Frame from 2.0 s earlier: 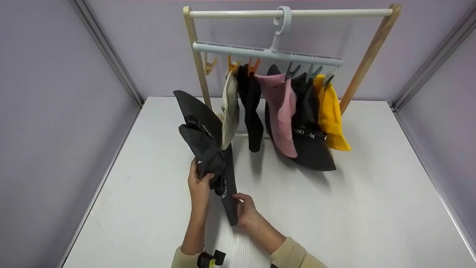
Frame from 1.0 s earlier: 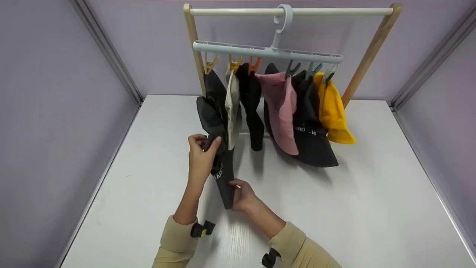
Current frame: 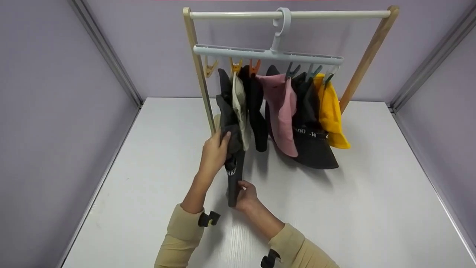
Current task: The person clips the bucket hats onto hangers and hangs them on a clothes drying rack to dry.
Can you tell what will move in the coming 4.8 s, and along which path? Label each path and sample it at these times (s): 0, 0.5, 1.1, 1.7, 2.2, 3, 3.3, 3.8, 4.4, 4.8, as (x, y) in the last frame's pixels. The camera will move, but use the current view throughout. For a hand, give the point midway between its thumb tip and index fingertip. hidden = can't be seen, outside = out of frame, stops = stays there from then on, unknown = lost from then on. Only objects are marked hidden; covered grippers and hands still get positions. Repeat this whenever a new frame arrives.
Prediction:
black bucket hat with white lettering: (232, 136) (222, 134) (219, 133) stops
left hand: (228, 135) (216, 126) (212, 121) (218, 121) (212, 116) (200, 110) (201, 108) stops
right hand: (236, 182) (232, 178) (227, 174) (228, 171) (227, 171) (227, 170) (232, 167) (235, 143) (214, 70) (213, 60)

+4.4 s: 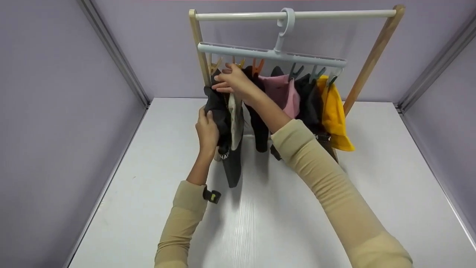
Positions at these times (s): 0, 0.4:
right hand: (219, 70) (218, 60)

